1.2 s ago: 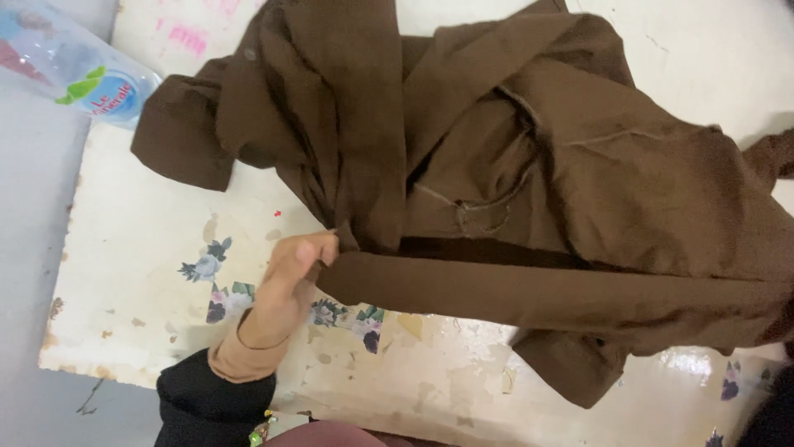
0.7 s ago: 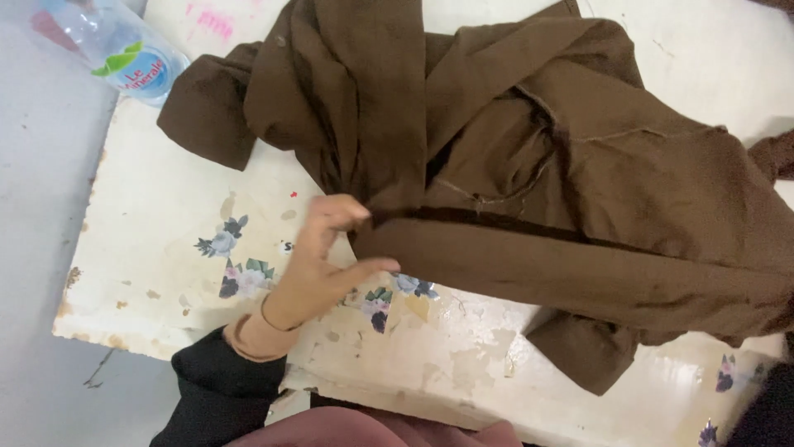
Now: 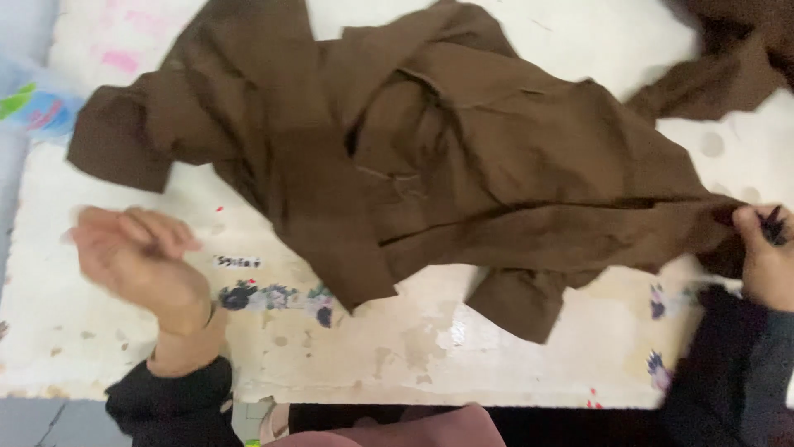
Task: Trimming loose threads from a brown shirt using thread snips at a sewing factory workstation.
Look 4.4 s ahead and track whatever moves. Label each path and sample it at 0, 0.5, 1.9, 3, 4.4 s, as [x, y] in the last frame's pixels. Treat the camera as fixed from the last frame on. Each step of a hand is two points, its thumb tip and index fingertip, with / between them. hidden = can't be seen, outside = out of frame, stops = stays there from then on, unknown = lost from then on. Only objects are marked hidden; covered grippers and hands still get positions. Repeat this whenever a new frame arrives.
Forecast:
brown shirt: [416, 168] [443, 175] [497, 197] [464, 197] [486, 204]
black thread snips: [772, 226] [750, 288] outside outside outside
left hand: [102, 231]/[144, 230] [694, 312]/[693, 253] [723, 359]/[702, 306] [669, 346]/[693, 331] [700, 377]/[673, 387]
right hand: [740, 213]/[744, 217] [683, 294]/[677, 285] [716, 304]/[734, 308] outside outside

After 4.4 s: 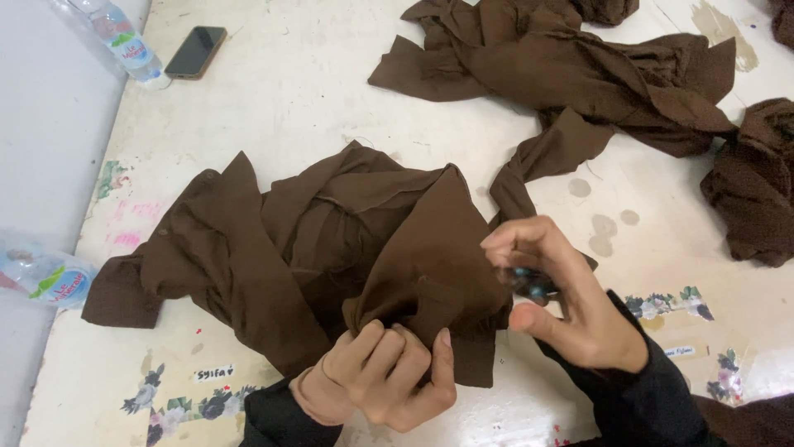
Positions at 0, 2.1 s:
brown shirt: [329, 267] [409, 309]
left hand: [447, 337]/[439, 350] [349, 440]/[349, 382]
right hand: [513, 300]/[495, 268] [424, 206]/[420, 175]

